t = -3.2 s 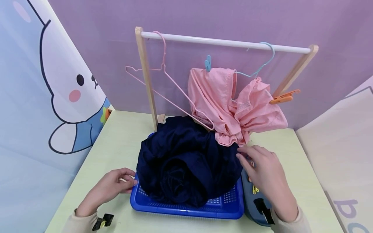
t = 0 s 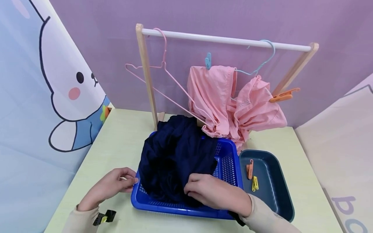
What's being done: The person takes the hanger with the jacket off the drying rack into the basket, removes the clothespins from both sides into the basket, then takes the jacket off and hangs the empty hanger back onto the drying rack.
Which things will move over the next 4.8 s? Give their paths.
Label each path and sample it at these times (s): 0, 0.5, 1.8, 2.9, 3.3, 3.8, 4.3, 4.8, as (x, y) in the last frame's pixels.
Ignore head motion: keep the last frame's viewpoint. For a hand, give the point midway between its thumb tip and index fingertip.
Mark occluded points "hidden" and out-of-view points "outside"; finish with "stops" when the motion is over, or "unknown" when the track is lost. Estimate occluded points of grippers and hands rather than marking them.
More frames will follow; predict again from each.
navy blue garment: (176, 161) (177, 161) (180, 166) (181, 166) stops
right hand: (185, 196) (190, 182) (185, 135) (197, 157) (199, 180) (203, 181) (203, 177) (200, 171)

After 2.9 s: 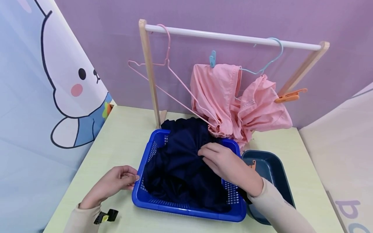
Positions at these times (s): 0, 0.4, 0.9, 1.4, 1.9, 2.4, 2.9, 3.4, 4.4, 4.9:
right hand: (199, 157) (200, 181) (205, 181) (205, 177) (202, 171) (190, 131) (189, 132) (192, 144) (196, 183) (193, 175)

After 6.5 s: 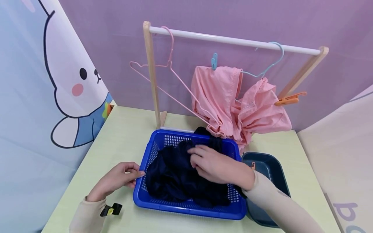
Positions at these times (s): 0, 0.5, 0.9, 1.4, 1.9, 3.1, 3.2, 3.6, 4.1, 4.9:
right hand: (194, 167) (201, 187) (205, 154) (212, 138) (214, 139) (201, 194) (200, 193) (198, 195) (198, 173) (201, 138)

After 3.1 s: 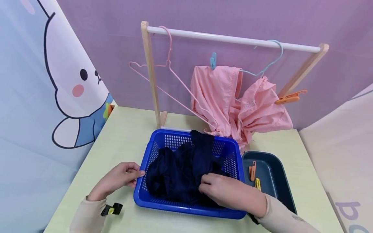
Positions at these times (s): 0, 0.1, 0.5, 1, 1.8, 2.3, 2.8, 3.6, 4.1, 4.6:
left hand: (141, 173) (142, 173) (142, 173) (142, 173) (142, 174) (142, 173) (142, 173) (142, 173) (142, 173) (141, 161)
right hand: (201, 193) (200, 193) (198, 195) (198, 173) (201, 137) (202, 139) (206, 178) (200, 184) (208, 177) (218, 170)

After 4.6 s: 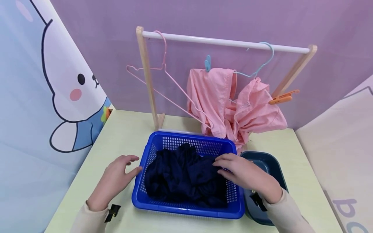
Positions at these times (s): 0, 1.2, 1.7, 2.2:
light blue hanger: (253, 76) (253, 76) (254, 75) (257, 70)
orange clothespin: (283, 98) (283, 98) (283, 98) (291, 93)
left hand: (139, 164) (184, 111) (199, 103) (198, 97)
right hand: (215, 171) (277, 121) (278, 111) (287, 107)

